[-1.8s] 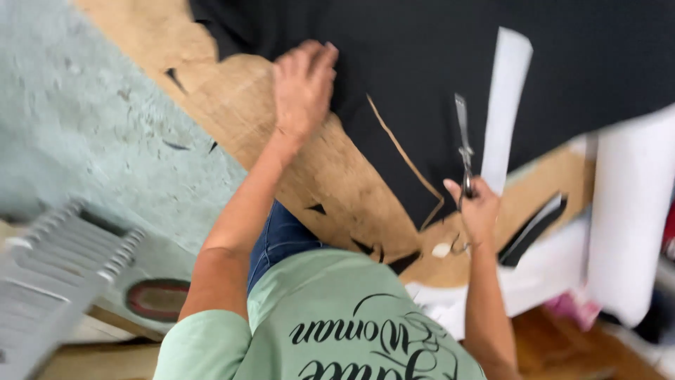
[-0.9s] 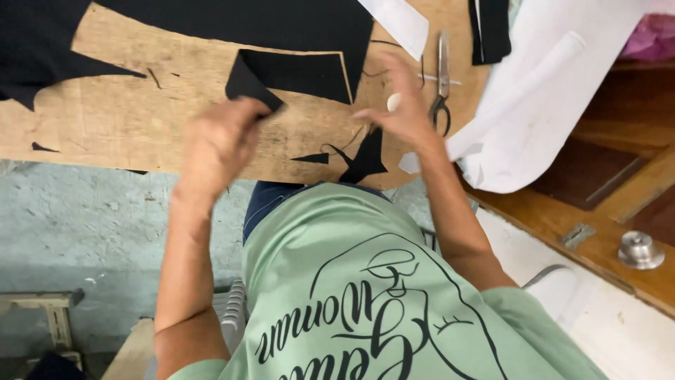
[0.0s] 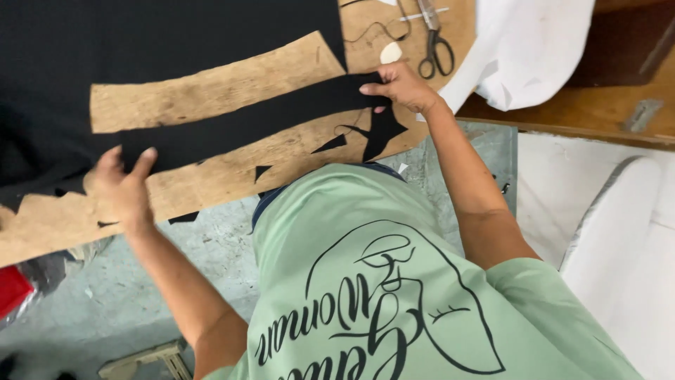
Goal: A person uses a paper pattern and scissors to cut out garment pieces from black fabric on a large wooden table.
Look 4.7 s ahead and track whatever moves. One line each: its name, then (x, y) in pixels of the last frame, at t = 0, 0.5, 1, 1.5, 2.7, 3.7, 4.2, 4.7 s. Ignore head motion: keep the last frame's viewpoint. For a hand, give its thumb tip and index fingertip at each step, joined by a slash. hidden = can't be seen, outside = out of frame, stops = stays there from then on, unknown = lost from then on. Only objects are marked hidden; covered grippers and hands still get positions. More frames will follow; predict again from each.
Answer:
black fabric collar strip: (248, 125) (265, 121) (265, 121) (265, 121) (266, 133) (261, 103) (352, 18) outside
white paper collar pattern: outside outside outside (271, 75) (266, 117) (268, 84) (318, 52) hidden
left hand: (150, 149)/(123, 144) (131, 137)/(109, 130) (238, 93)/(243, 83) (155, 69)/(145, 74) (168, 149)/(140, 145) (161, 89)/(137, 70) (377, 73)/(396, 55) (535, 228)/(573, 217)
right hand: (361, 89)/(383, 91) outside outside (331, 94)/(326, 81) (356, 86)/(371, 69) (349, 63)/(342, 28) (380, 4)/(399, 20) outside

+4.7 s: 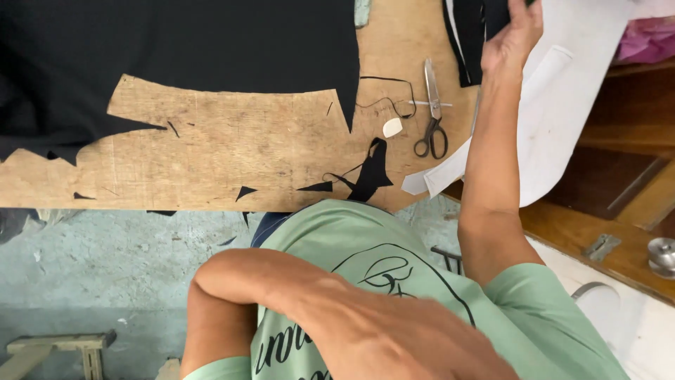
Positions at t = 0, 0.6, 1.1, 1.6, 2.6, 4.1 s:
large black fabric sheet: (190, 42) (190, 42) (207, 46) outside hidden (229, 56)
black fabric collar strip: (500, 19) (462, 18) (431, 25) stops
left hand: (451, 312)/(478, 311) (374, 193)/(389, 162) (292, 110)/(262, 62) outside (39, 69)/(8, 51) (132, 38)/outside
right hand: outside (454, 51)/(467, 45) (284, 80)/(287, 68) (205, 72)/(223, 43) unknown

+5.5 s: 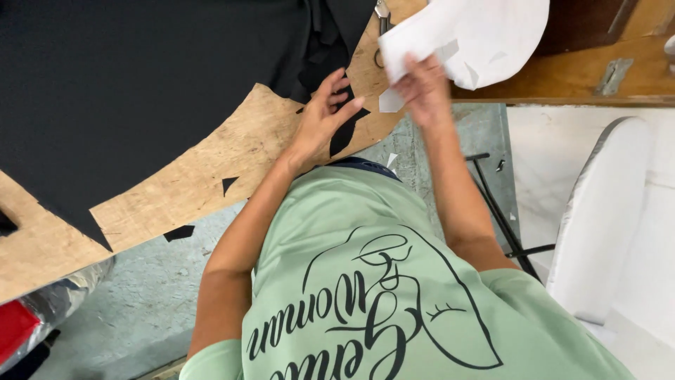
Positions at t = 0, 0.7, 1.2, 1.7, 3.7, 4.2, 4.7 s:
white paper collar pattern: (420, 37) (259, 94) (135, 119) (138, 126) (136, 113) (145, 112) (140, 107)
left hand: (362, 103)/(344, 71) (196, 144)/(188, 147) unknown
right hand: (405, 53)/(413, 53) (332, 20)/(336, 14) (228, 40)/(239, 36) (247, 47)/(255, 45) (218, 41)/(212, 19) (225, 38)/(227, 19) (227, 35)/(229, 16)

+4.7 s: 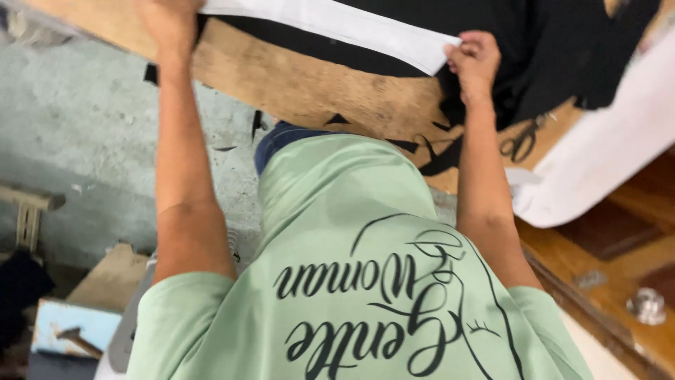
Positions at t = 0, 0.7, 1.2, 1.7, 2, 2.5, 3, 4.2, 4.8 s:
white paper collar pattern: (332, 19) (328, 21) (340, 13) (338, 18) (327, 21) (335, 25) (345, 23) (328, 17) (334, 8)
right hand: (444, 46)/(461, 38) (439, 43)/(457, 34) (450, 35)/(468, 29) (454, 40)/(472, 33) (458, 46)/(475, 41) (459, 51)/(478, 43) (467, 46)/(485, 40) (537, 103)/(539, 89) (522, 151)/(530, 149)

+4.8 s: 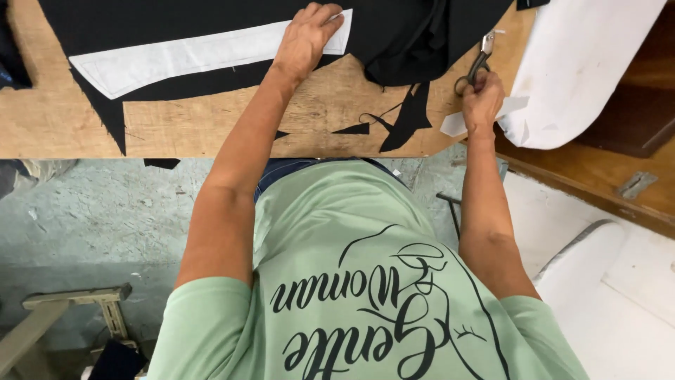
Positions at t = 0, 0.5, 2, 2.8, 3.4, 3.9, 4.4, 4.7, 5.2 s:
metal scissors with black handles: (482, 58) (410, 133) (337, 76) (342, 64) (341, 59) (340, 57) (346, 57) (387, 63) (419, 16)
left hand: (327, 32)/(339, 15) (337, 35)/(345, 18) (325, 27)/(341, 10) (321, 27)/(341, 11) (322, 27)/(341, 12) (318, 30)/(341, 13) (318, 29)/(343, 12) (341, 38)/(351, 20) (353, 52)/(360, 22)
right hand: (470, 88)/(476, 83) (390, 160)/(398, 173) (320, 94)/(328, 121) (322, 82)/(341, 109) (320, 76)/(337, 102) (321, 72)/(335, 103) (332, 75)/(338, 106) (395, 70)/(403, 100) (443, 11)/(469, 13)

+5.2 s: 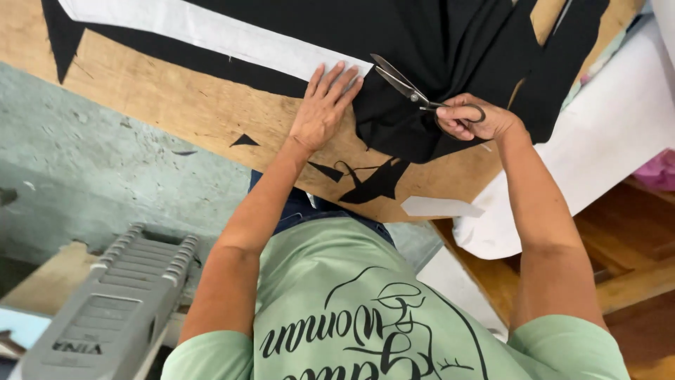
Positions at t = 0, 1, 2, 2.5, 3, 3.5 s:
metal scissors with black handles: (419, 98) (416, 70) (389, 63) (372, 59) (359, 58) (336, 50)
left hand: (346, 97)/(364, 75) (347, 91)/(366, 70) (334, 80)/(338, 53) (267, 41)/(201, 17) (264, 41)/(198, 18) (263, 41)/(192, 15)
right hand: (438, 109)/(458, 122) (433, 98)/(456, 92) (408, 94)/(435, 81) (391, 88)/(426, 70) (378, 88)/(412, 65) (355, 81)/(388, 57)

